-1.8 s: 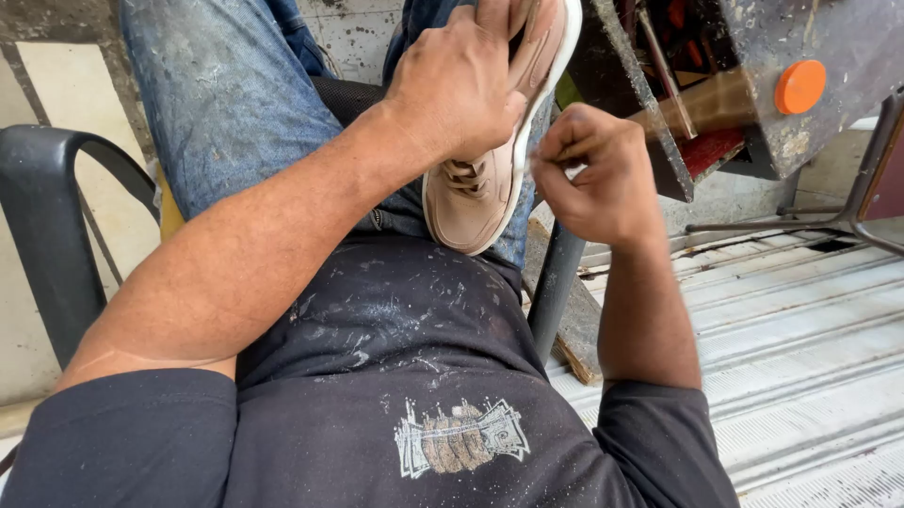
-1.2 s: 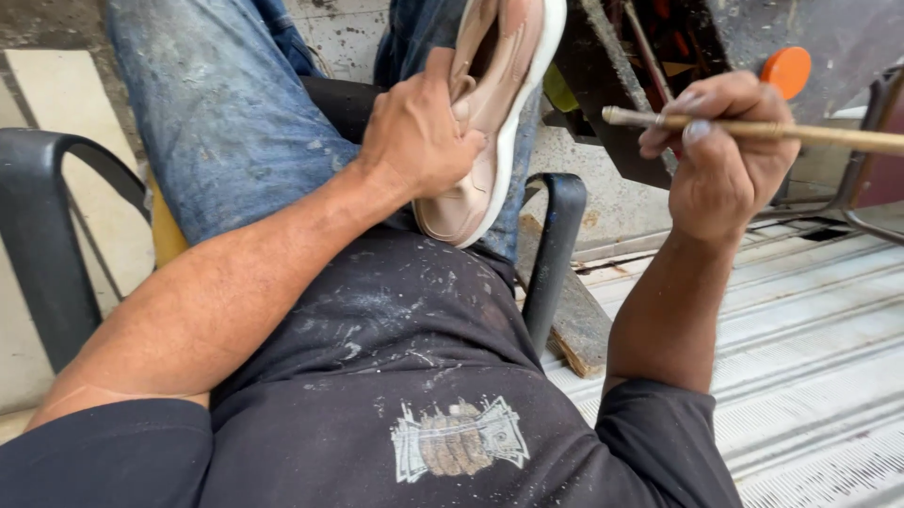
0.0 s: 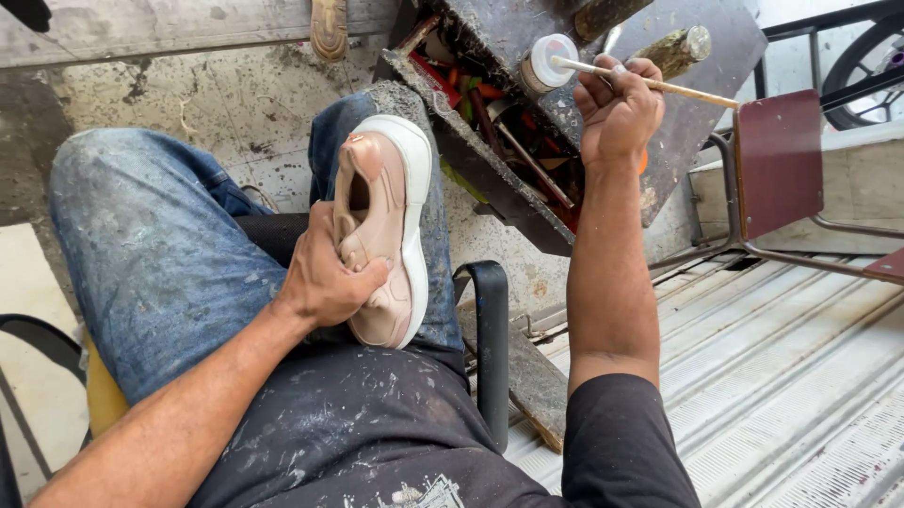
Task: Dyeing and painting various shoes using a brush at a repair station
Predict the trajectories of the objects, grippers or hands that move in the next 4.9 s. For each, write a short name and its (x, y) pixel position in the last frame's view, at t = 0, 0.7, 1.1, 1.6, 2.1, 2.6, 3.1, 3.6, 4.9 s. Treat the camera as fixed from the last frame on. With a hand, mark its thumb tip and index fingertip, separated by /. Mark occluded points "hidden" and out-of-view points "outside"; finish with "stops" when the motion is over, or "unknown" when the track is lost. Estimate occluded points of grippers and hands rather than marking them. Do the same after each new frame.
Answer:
thin wooden paintbrush: (647, 83) (535, 274) (488, 284) (464, 280) (488, 270) (508, 262) (492, 288) (480, 293) (490, 286)
left hand: (380, 263)/(347, 228) (400, 246)/(338, 165) (397, 248)/(338, 167) (386, 248)/(336, 165) (383, 250)/(333, 168) (385, 251)/(335, 166) (393, 252)/(338, 166) (383, 253)/(332, 166) (390, 256)/(340, 168)
right hand: (618, 75)/(630, 69) (469, 252)/(482, 254) (424, 254)/(430, 263) (421, 229)/(418, 241) (429, 230)/(440, 246) (431, 235)/(444, 250) (429, 261)/(435, 273) (423, 258)/(439, 272) (428, 248)/(438, 264)

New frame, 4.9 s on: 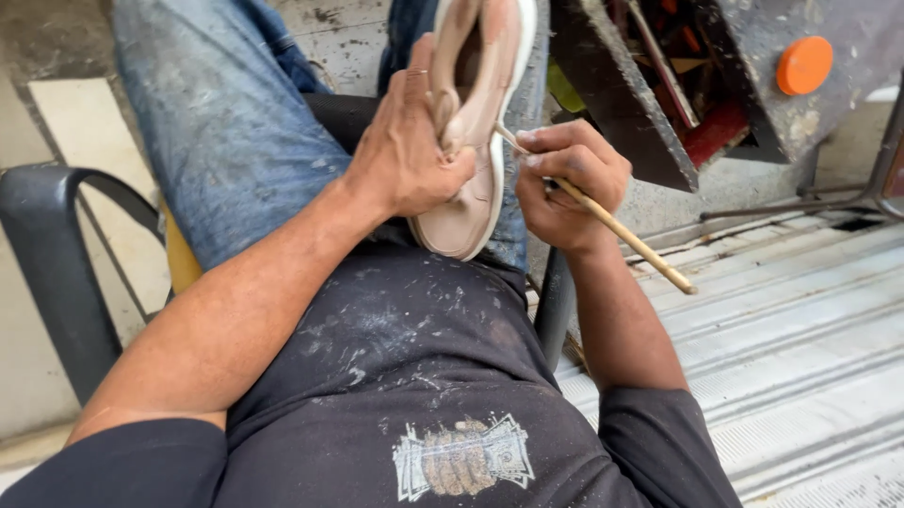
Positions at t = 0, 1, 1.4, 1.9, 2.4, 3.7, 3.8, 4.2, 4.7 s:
pink sneaker with white sole: (475, 113) (475, 113) (477, 110) (467, 113) (465, 114) (488, 32) (488, 34) stops
thin wooden paintbrush: (595, 209) (663, 163) (790, 98) outside outside (630, 142) (627, 137) (645, 138) (632, 157)
left hand: (473, 156)/(429, 33) (467, 154)/(421, 32) (468, 151)/(422, 26) (471, 169)/(428, 66) (466, 166)/(432, 81) (485, 65)/outside (485, 65)/outside (485, 60)/outside (489, 68)/outside
right hand: (526, 152)/(535, 172) (553, 147)/(551, 150) (690, 79)/(711, 47) outside outside (543, 78)/(553, 93) (539, 72)/(549, 90) (547, 97)/(551, 111) (543, 109)/(549, 125)

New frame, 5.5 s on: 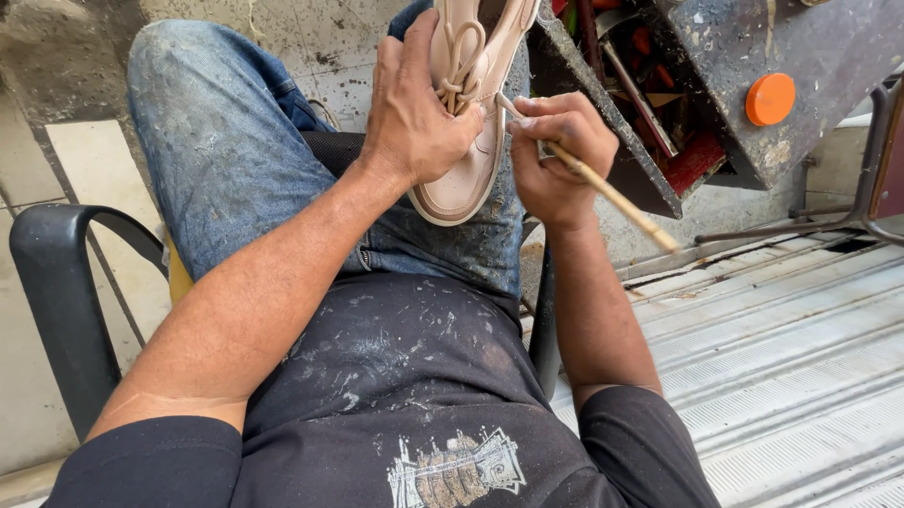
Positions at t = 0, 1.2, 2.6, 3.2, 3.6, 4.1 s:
pink sneaker with white sole: (473, 82) (471, 82) (475, 79) (474, 28) (469, 30) (470, 44)
thin wooden paintbrush: (586, 172) (618, 169) outside (862, 15) (683, 148) (678, 145)
left hand: (469, 108)/(436, 14) (464, 108)/(433, 15) (484, 158)/(432, 49) (470, 87)/outside (466, 84)/outside (472, 91)/outside
right hand: (512, 116)/(525, 131) (525, 122)/(541, 138) outside outside (596, 127)/(614, 119) (565, 117)/(582, 115)

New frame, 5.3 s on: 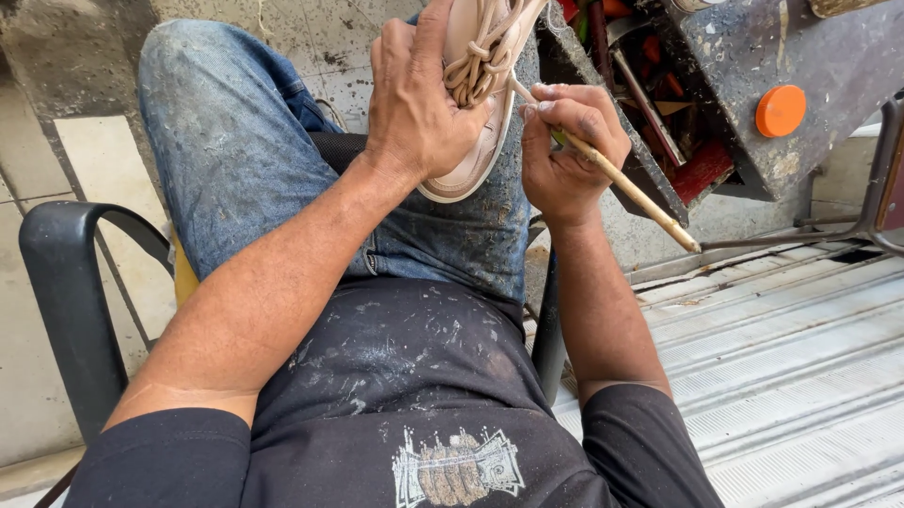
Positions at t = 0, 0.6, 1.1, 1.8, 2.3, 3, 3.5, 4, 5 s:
pink sneaker with white sole: (487, 56) (488, 64) (489, 56) (488, 64) (490, 62) (496, 67) (498, 59) (490, 59) (480, 127)
thin wooden paintbrush: (605, 165) (630, 130) (626, 115) (696, 167) (639, 144) (616, 111) (642, 106) (608, 168) (584, 104)
left hand: (484, 98)/outside (489, 98)/outside (490, 102)/outside (500, 97)/outside (489, 99)/outside (499, 101)/(460, 10) (500, 102)/outside (493, 100)/(459, 4) (469, 179)/(449, 111)
right hand: (531, 104)/(541, 115) (528, 138)/(530, 146) (528, 133)/(534, 142) (572, 128)/(588, 145) (551, 100)/(555, 114) (542, 148)/(529, 144) (542, 136)/(547, 135) (545, 118)/(543, 138) (533, 167)/(513, 146)

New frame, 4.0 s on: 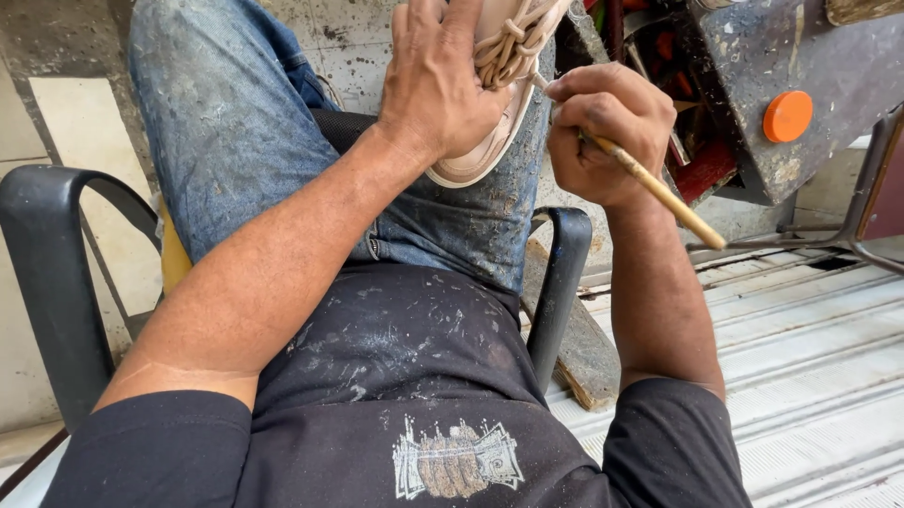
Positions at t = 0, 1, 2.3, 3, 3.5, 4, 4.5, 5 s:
pink sneaker with white sole: (508, 42) (496, 112) (477, 140) (474, 141) (488, 113) outside outside outside
thin wooden paintbrush: (627, 162) (603, 95) (529, 148) (527, 171) (562, 148) (590, 189) (609, 216) (641, 257)
left hand: (507, 85)/outside (482, 165)/(464, 94) (472, 203)/(447, 107) (461, 232)/(458, 158) (474, 165)/(480, 115) (588, 23)/outside outside outside
right hand: (566, 107)/(563, 128) (547, 157)/(526, 134) (502, 188)/(503, 167) (494, 211)/(487, 167) (517, 194)/(494, 145) (536, 220)/(633, 41) (530, 188)/(617, 45) (531, 183)/(569, 134)

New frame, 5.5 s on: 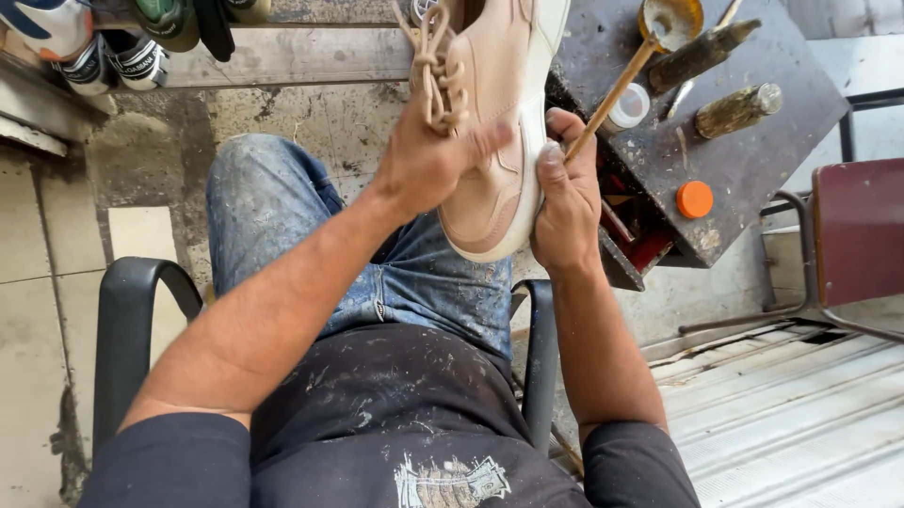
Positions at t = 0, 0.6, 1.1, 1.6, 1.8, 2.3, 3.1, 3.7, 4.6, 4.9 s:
pink sneaker with white sole: (497, 87) (476, 126) (468, 187) (477, 227) (472, 226) (473, 225) (481, 225) (471, 222) (477, 226) (467, 229)
thin wooden paintbrush: (600, 113) (573, 158) (537, 168) (551, 198) (547, 193) (538, 173) (533, 179) (546, 171) (544, 140) (539, 137)
left hand: (517, 126)/(463, 117) (497, 189)/(466, 118) (457, 237)/(453, 192) (451, 225)/(406, 141) (452, 231)/(426, 134) (451, 226)/(421, 135) (478, 256)/(481, 200) (450, 221)/(430, 133) (459, 209)/(435, 122) (448, 182)/(415, 112)
right hand: (553, 149)/(553, 119) (522, 179)/(541, 145) (498, 212)/(532, 173) (499, 216)/(531, 181) (492, 215)/(531, 181) (488, 205)/(537, 158) (500, 204)/(535, 171) (490, 200)/(543, 164) (500, 160)/(529, 125) (491, 161)/(530, 119)

